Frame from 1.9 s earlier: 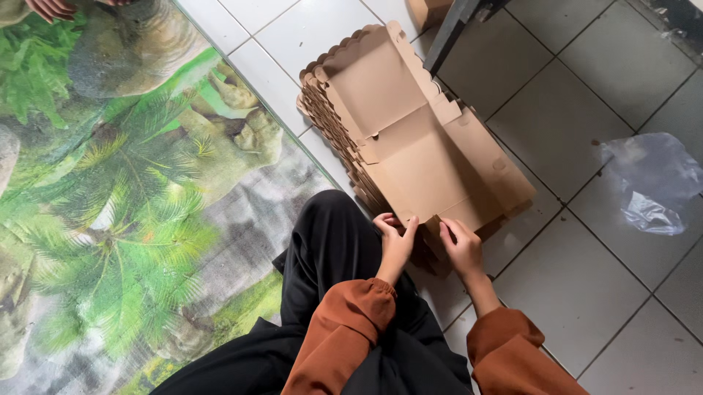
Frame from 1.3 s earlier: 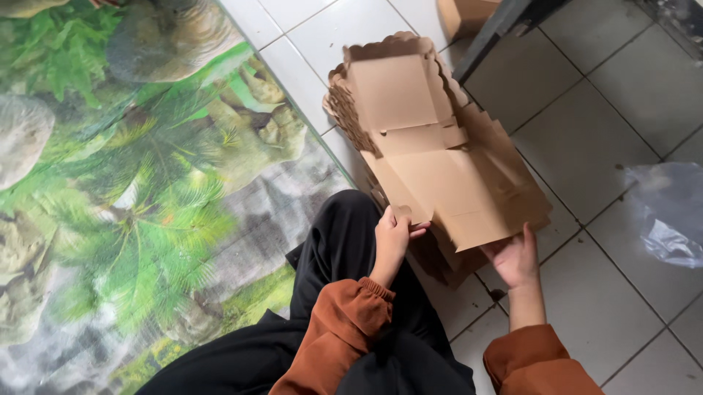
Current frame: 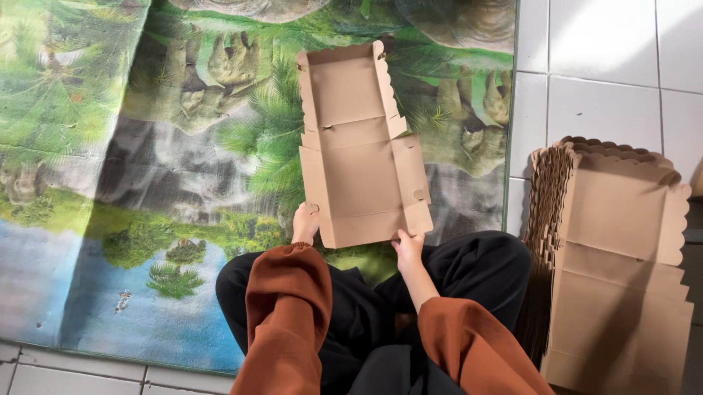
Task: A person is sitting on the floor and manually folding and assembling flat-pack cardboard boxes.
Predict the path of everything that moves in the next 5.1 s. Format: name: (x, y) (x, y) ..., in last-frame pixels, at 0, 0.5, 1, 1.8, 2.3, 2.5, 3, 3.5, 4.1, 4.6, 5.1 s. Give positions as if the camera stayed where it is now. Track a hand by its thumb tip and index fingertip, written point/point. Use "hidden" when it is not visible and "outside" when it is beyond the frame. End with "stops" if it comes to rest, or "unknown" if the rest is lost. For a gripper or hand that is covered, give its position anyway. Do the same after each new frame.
left hand: (316, 210)/(312, 201) (361, 227)/(351, 199) (360, 238)/(337, 198) (360, 237)/(341, 202) (373, 240)/(375, 217) (383, 245)/(394, 222) (385, 246)/(398, 229) (385, 248)/(398, 230) (338, 236)/(308, 228) (365, 258)/(355, 234) (353, 249)/(349, 236)
right hand: (399, 225)/(417, 223) (382, 213)/(380, 188) (383, 203)/(388, 180) (411, 220)/(419, 199) (388, 252)/(391, 226) (400, 249)/(393, 227) (414, 237)/(408, 215) (408, 238)/(410, 229) (409, 241)/(409, 230) (410, 240)/(409, 221) (367, 245)/(347, 232)

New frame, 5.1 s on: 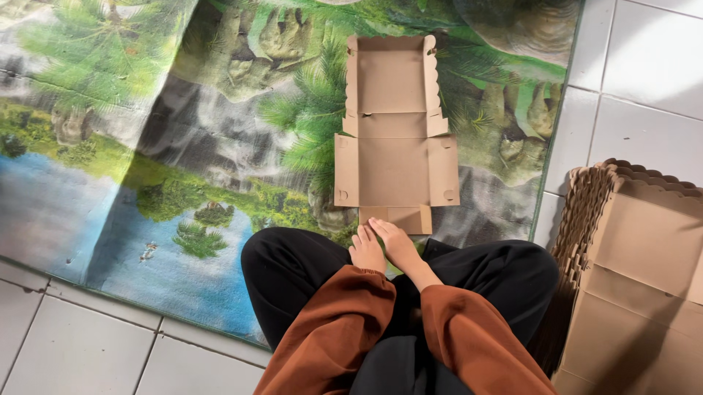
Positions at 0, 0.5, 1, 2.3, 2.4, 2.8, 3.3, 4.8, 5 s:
left hand: (371, 239)/(369, 226) (368, 244)/(363, 232) (366, 244)/(363, 231) (354, 230)/(335, 219) (349, 222)/(332, 209) (389, 233)/(382, 221) (396, 206)/(400, 196) (392, 228)/(386, 203) (388, 228)/(378, 204)
right hand: (387, 237)/(370, 221) (373, 234)/(363, 213) (366, 231)/(362, 216) (424, 228)/(416, 210) (426, 223)/(415, 210) (427, 220)/(418, 213) (421, 201)/(423, 194) (437, 223)/(436, 187) (432, 226)/(432, 190)

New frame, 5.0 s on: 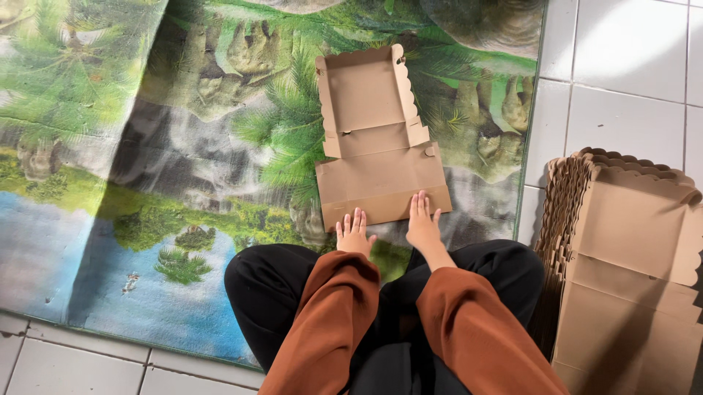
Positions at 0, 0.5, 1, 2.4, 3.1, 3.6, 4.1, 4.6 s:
brown cardboard box blank with scalloped lid: (376, 146) (376, 146) (375, 144) (354, 160) (349, 182) stops
left hand: (375, 236)/(363, 213) (372, 238)/(364, 214) (370, 238)/(363, 211) (347, 224)/(357, 214) (366, 235)/(362, 219) (352, 238)/(350, 216) (362, 243)/(366, 212) (375, 241)/(376, 214)
right hand: (419, 231)/(415, 195) (391, 243)/(378, 206) (418, 220)/(413, 193) (432, 208)/(444, 177) (449, 184)/(460, 173) (387, 248)/(380, 237) (393, 239)/(380, 212) (391, 233)/(377, 212)

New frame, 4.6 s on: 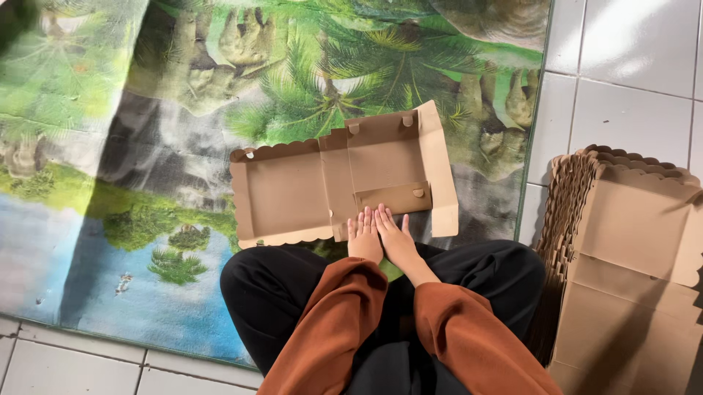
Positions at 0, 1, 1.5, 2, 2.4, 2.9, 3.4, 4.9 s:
brown cardboard box blank with scalloped lid: (345, 178) (346, 179) (370, 178) (380, 174) (379, 177) (378, 175) (377, 174) (416, 155)
left hand: (373, 241)/(374, 213) (370, 241)/(372, 213) (362, 229)/(370, 214) (364, 241)/(368, 220) (357, 248)/(363, 222) (363, 246)/(370, 222) (365, 254)/(370, 220) (336, 236)/(343, 230)
right hand: (389, 233)/(375, 211) (429, 228)/(421, 200) (452, 223)/(447, 191) (409, 259)/(406, 249) (401, 243)/(377, 221) (396, 243)/(373, 216) (397, 241)/(380, 213) (378, 251)/(365, 245)

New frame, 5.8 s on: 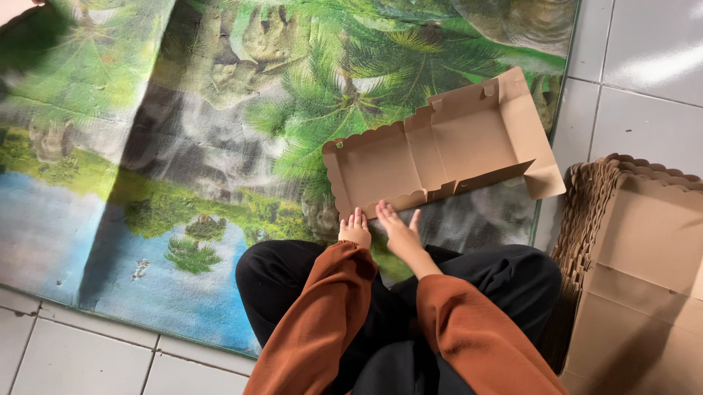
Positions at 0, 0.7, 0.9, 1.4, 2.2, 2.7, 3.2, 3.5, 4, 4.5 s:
brown cardboard box blank with scalloped lid: (435, 150) (437, 150) (436, 150) (435, 150) (433, 154) (388, 131) stops
left hand: (360, 230)/(364, 216) (360, 232)/(365, 216) (360, 233)/(364, 217) (358, 237)/(363, 215) (375, 227)/(377, 229) (396, 242)/(396, 222) (385, 245)/(397, 225) (388, 247)/(403, 227) stops
right hand: (400, 240)/(377, 206) (413, 236)/(403, 203) (402, 240)/(391, 208) (389, 241)/(375, 212) (381, 217)/(404, 215) (423, 191)/(428, 185) (410, 242)/(414, 226) (410, 252)/(405, 233) (419, 249)/(412, 224) (418, 252)/(411, 232)

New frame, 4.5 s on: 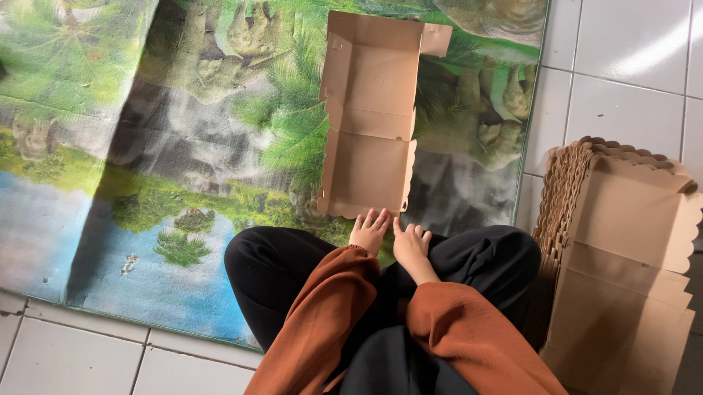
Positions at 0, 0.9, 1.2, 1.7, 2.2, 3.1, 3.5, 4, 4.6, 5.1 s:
brown cardboard box blank with scalloped lid: (373, 118) (375, 124) (374, 124) (375, 123) (381, 131) stops
left hand: (376, 239)/(389, 218) (337, 217)/(328, 198) (345, 225)/(340, 208) (352, 235)/(342, 207) (359, 219)/(355, 219) (382, 225)/(387, 209) (379, 229)/(386, 209) (375, 230)/(378, 208) (367, 233)/(365, 208) (364, 222)/(367, 226)
right hand: (403, 238)/(396, 219) (401, 237)/(400, 217) (402, 233)/(401, 215) (399, 223)/(396, 213) (413, 216)/(411, 218) (401, 237)/(394, 208) (402, 242)/(389, 212) (409, 239)/(407, 209) (406, 232)/(409, 209) (387, 219)/(402, 223)

